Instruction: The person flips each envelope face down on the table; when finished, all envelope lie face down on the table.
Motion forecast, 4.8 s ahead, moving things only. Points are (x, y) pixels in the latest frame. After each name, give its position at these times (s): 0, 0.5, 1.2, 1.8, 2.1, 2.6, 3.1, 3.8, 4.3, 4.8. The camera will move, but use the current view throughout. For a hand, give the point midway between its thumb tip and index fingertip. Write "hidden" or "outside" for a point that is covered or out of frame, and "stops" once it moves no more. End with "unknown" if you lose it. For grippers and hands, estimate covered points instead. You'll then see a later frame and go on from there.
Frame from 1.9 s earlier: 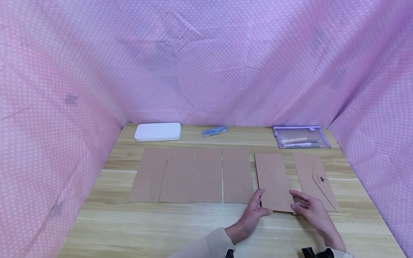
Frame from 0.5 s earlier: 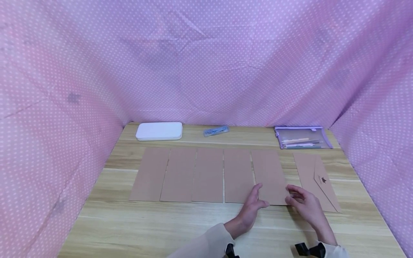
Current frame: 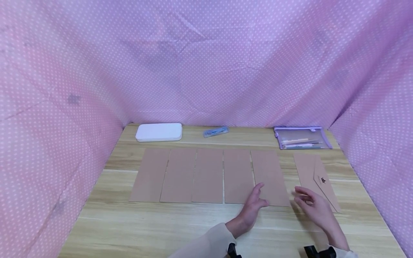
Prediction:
left hand: (267, 195) (285, 193) (307, 200) (313, 199) (312, 195) (310, 192) (301, 188) (299, 185) (308, 186) (312, 189)
right hand: (296, 195) (326, 193) (327, 193) (323, 197) (322, 198) (321, 197) (321, 196) (319, 193) (321, 188) (331, 184)

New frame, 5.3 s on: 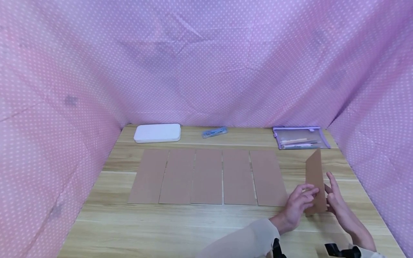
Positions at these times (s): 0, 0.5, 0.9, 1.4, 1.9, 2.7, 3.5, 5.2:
brown envelope with dark emblem on its flap: (316, 182) (317, 183) (319, 185) (320, 187) (323, 189) (320, 187) (316, 184) (305, 181)
left hand: (315, 195) (317, 202) (314, 203) (311, 204) (308, 204) (305, 203) (301, 199) (302, 195)
right hand: (333, 182) (327, 185) (331, 187) (331, 192) (335, 195) (333, 194) (328, 192) (323, 194)

